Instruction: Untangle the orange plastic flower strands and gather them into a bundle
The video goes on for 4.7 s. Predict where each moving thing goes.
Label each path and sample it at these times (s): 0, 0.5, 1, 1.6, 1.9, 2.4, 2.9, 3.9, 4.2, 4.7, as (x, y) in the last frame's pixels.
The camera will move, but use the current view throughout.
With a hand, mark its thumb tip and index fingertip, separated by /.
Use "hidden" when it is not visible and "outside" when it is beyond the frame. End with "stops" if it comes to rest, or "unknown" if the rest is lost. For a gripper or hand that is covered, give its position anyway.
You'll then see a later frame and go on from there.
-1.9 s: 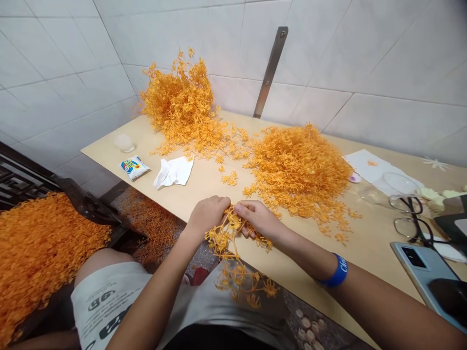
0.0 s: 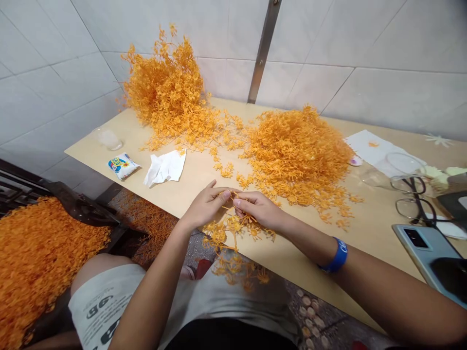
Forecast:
orange plastic flower sprig: (236, 243) (240, 247) (239, 244) (238, 243) (237, 241) (234, 231) (230, 238) (231, 240) (232, 239) (232, 233)
left hand: (233, 191)/(243, 196) (222, 182)/(224, 175) (223, 186)/(216, 176) (222, 184)/(219, 172) (218, 181)/(223, 182) (226, 190)/(225, 193) (227, 192)/(230, 188) (220, 178)/(216, 198) (218, 175)/(213, 197) (220, 179)/(228, 183)
right hand: (231, 202)/(241, 216) (236, 198)/(239, 211) (239, 194)/(241, 207) (237, 197)/(238, 209) (238, 193)/(238, 202) (241, 188)/(236, 188) (231, 195)/(231, 210) (235, 202)/(244, 221) (233, 201)/(241, 221) (231, 194)/(229, 200)

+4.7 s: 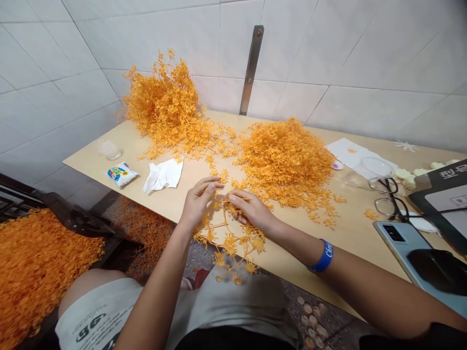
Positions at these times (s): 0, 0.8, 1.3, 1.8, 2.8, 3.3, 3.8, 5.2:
orange plastic flower sprig: (228, 234) (226, 245) (225, 246) (229, 245) (230, 257) (228, 247) stops
left hand: (216, 184)/(223, 188) (223, 190)/(235, 192) (228, 195)/(241, 199) (224, 189)/(233, 196) (209, 173)/(214, 184) (217, 187)/(223, 181) (222, 190)/(231, 177) (212, 183)/(218, 169)
right hand: (227, 197)/(225, 203) (223, 208)/(221, 214) (222, 211)/(221, 219) (222, 205)/(226, 219) (231, 206)/(236, 221) (231, 206)/(230, 215) (232, 199)/(228, 205) (231, 195)/(230, 208)

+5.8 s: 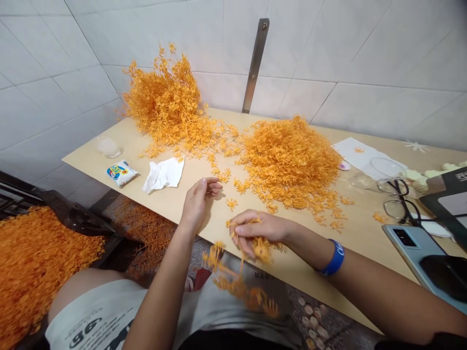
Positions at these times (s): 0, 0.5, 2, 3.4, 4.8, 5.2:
orange plastic flower sprig: (241, 272) (236, 228) (231, 243) (234, 236) (234, 231) (234, 227)
left hand: (207, 177)/(219, 180) (205, 177)/(222, 181) (237, 199)/(249, 200) (234, 195)/(241, 187) (229, 188)/(232, 177) (234, 193)/(236, 181)
right hand: (234, 227)/(237, 242) (250, 181)/(248, 186) (227, 212)/(237, 226) (233, 194)/(236, 212) (240, 192)/(238, 203) (240, 192)/(234, 194)

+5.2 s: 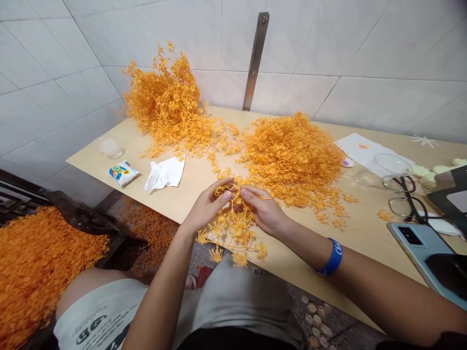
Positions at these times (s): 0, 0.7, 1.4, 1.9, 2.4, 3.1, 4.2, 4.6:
orange plastic flower sprig: (234, 226) (234, 228) (228, 218) (234, 235) (229, 218) (228, 220) (212, 228) (215, 228)
left hand: (233, 192)/(236, 179) (226, 188)/(227, 170) (210, 177)/(221, 174) (224, 185)/(224, 192) (236, 198)/(233, 179) (230, 196)/(235, 188) (225, 189)/(231, 192) (225, 188)/(233, 196)
right hand: (239, 191)/(234, 193) (250, 177)/(241, 187) (251, 177)/(239, 173) (245, 196)/(233, 179) (254, 187)/(240, 171) (239, 191)/(240, 179) (222, 208)/(226, 206) (225, 208)/(230, 216)

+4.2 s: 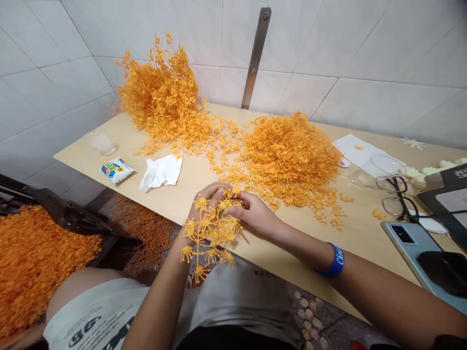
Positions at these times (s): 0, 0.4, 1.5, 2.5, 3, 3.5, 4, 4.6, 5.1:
orange plastic flower sprig: (212, 228) (214, 228) (219, 239) (225, 236) (224, 242) (229, 242) (237, 242) (290, 304) (278, 291)
left hand: (225, 189)/(231, 191) (226, 188)/(234, 196) (236, 193)/(244, 186) (233, 191)/(225, 209) (221, 181)/(225, 186) (234, 194)/(228, 175) (214, 185)/(219, 184) (211, 185)/(215, 183) (222, 211)/(222, 216)
right hand: (223, 208)/(226, 206) (226, 208)/(230, 216) (221, 209)/(228, 211) (227, 211)/(240, 219) (227, 217)/(242, 224) (226, 220)/(237, 227) (242, 200)/(237, 217) (266, 283)/(262, 304) (255, 276)/(250, 293)

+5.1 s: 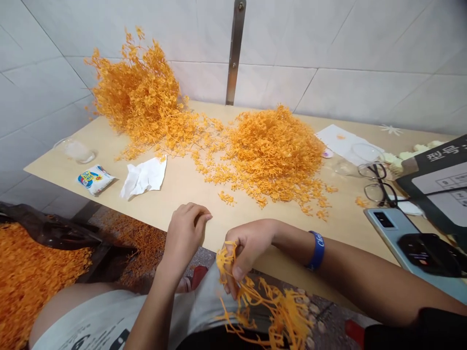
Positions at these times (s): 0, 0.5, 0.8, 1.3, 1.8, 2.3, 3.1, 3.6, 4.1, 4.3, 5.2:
orange plastic flower sprig: (263, 299) (211, 187) (196, 201) (217, 245) (216, 257) (234, 260) (188, 220) (193, 248) (194, 233) (202, 192) (202, 224)
right hand: (238, 286)/(237, 302) (230, 184)/(224, 178) (229, 193)/(227, 186) (220, 214)/(215, 212) (213, 243)/(232, 244) (223, 210)/(225, 222) (216, 222)/(237, 236) (218, 232)/(240, 237) (227, 212)/(238, 226) (233, 193)/(240, 210) (225, 223)/(245, 241)

